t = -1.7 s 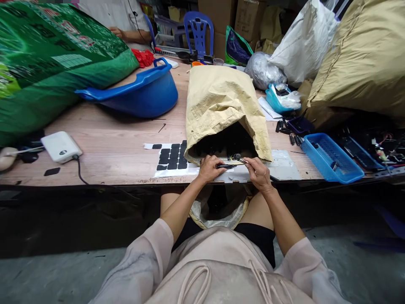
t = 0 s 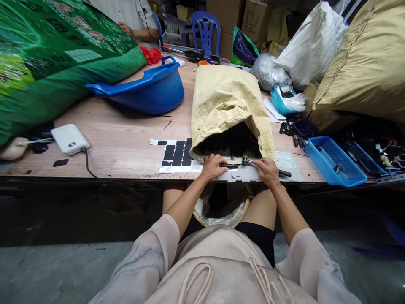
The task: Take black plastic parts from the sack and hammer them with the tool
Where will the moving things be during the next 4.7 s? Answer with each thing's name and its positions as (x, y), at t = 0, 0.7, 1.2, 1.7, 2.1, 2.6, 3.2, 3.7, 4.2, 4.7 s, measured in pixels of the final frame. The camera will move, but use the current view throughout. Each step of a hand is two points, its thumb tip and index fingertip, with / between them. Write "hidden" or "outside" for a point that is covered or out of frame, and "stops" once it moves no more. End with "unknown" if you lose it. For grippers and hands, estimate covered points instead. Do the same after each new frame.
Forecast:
small hammer with black handle: (265, 167) (264, 166) (264, 167) (264, 167) (264, 166) (264, 167) (264, 167) (254, 172) (254, 175) (260, 170)
slim black plastic part: (228, 165) (228, 166) (234, 203) hidden hidden hidden hidden hidden hidden hidden
slim black plastic part: hidden hidden hidden hidden hidden (213, 146) (226, 166) stops
left hand: (226, 168)/(228, 165) (226, 169)/(226, 165) (233, 202)/(234, 200) (233, 186)/(234, 186) (220, 147)/(218, 142) (218, 150)/(217, 146) (226, 169)/(225, 166) stops
right hand: (255, 163)/(251, 161) (255, 164)/(252, 160) (255, 164)/(252, 161) (255, 164)/(251, 161) (254, 164)/(251, 160) (254, 164)/(251, 161) (254, 163)/(252, 161) (246, 167)/(241, 162) (243, 169)/(236, 163) (251, 166)/(246, 160)

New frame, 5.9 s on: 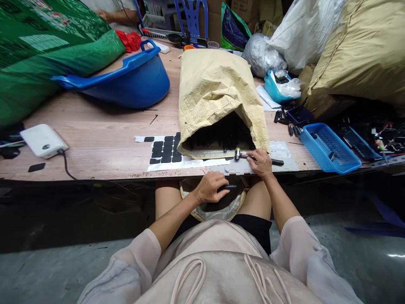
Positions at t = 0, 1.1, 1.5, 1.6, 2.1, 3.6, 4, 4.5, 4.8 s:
small hammer with black handle: (258, 159) (258, 159) (259, 159) (259, 159) (250, 161) (259, 160) stops
slim black plastic part: hidden (219, 152) (222, 160) (222, 160) (220, 160) (220, 160) (219, 161) (223, 198) hidden
left hand: (228, 190)/(227, 187) (218, 157)/(219, 153) (220, 164)/(219, 161) (221, 164)/(220, 161) (221, 164)/(221, 160) (218, 164)/(218, 160) (219, 165)/(218, 161) (221, 201)/(223, 198) (224, 190)/(226, 188)
right hand: (248, 157)/(246, 155) (248, 157)/(246, 155) (248, 157)/(246, 155) (249, 157)/(247, 154) (242, 158)/(237, 154) (248, 157)/(245, 155) stops

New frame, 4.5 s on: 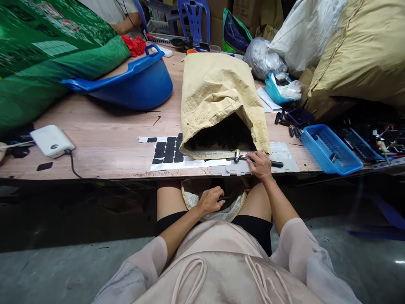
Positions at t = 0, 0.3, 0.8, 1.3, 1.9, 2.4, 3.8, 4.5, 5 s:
small hammer with black handle: (258, 160) (258, 160) (257, 161) (258, 160) (249, 165) (246, 168) (258, 161) stops
left hand: (222, 201)/(224, 198) (224, 191)/(227, 188) (215, 145)/(213, 143) (220, 164)/(219, 161) (221, 164)/(222, 160) (221, 165)/(222, 161) (219, 165)/(219, 161) (225, 192)/(226, 191) (224, 145)/(232, 146)
right hand: (248, 159)/(245, 156) (248, 159)/(245, 156) (247, 159)/(245, 156) (248, 158)/(246, 156) (239, 160)/(234, 157) (235, 163)/(229, 160) (247, 160)/(245, 158) stops

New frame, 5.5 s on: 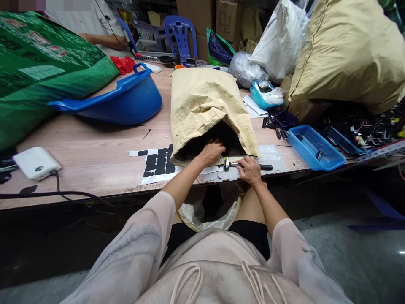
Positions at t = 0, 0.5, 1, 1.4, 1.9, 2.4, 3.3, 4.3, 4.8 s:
small hammer with black handle: (248, 165) (248, 165) (249, 165) (249, 165) (246, 169) (246, 173) (243, 176) (238, 172) (241, 175)
slim black plastic part: hidden (216, 160) (212, 167) stops
left hand: (219, 155)/(224, 154) (215, 163)/(218, 160) (213, 171)/(214, 165) stops
right hand: (238, 165)/(236, 163) (238, 166)/(236, 163) (239, 165)/(237, 163) (239, 165)/(237, 163) (237, 163)/(232, 160) (238, 166)/(234, 164) (235, 168)/(231, 165) (226, 167)/(221, 165) (232, 167)/(227, 165)

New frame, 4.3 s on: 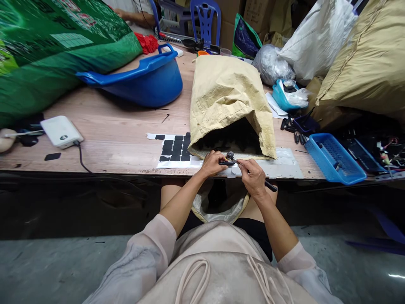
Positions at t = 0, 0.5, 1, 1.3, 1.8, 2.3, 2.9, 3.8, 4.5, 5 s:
small hammer with black handle: (252, 171) (255, 174) (265, 167) (264, 167) (264, 167) (263, 167) (263, 167) (260, 169) (258, 172) (266, 168)
slim black plastic part: (225, 162) (225, 164) (224, 163) (224, 164) (230, 198) hidden hidden hidden hidden hidden
slim black plastic part: hidden hidden hidden hidden hidden hidden (220, 150) (229, 164) stops
left hand: (226, 167)/(227, 163) (225, 166)/(227, 163) (223, 167)/(225, 162) (223, 167)/(224, 163) (231, 199)/(231, 197) (230, 181)/(232, 180) (223, 154)/(222, 153) (230, 167)/(229, 164) stops
right hand: (240, 164)/(235, 161) (246, 165)/(241, 162) (255, 162)/(251, 160) (254, 163)/(251, 160) (252, 163)/(251, 160) (253, 163)/(251, 160) (252, 163)/(251, 160) (251, 163)/(246, 158) (246, 165)/(239, 161) (255, 162)/(250, 157)

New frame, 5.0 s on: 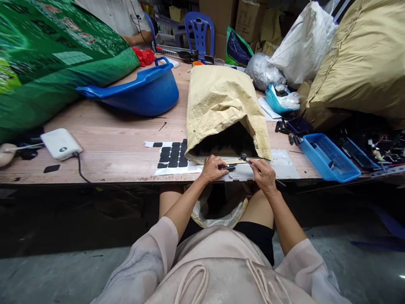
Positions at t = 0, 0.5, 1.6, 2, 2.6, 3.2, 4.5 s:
slim black plastic part: hidden hidden hidden (211, 155) (219, 163) stops
left hand: (228, 171)/(227, 168) (227, 170)/(227, 169) (213, 151)/(212, 152) (212, 160)/(210, 163) (219, 162)/(224, 159) (222, 166)/(221, 161) (219, 165)/(221, 162)

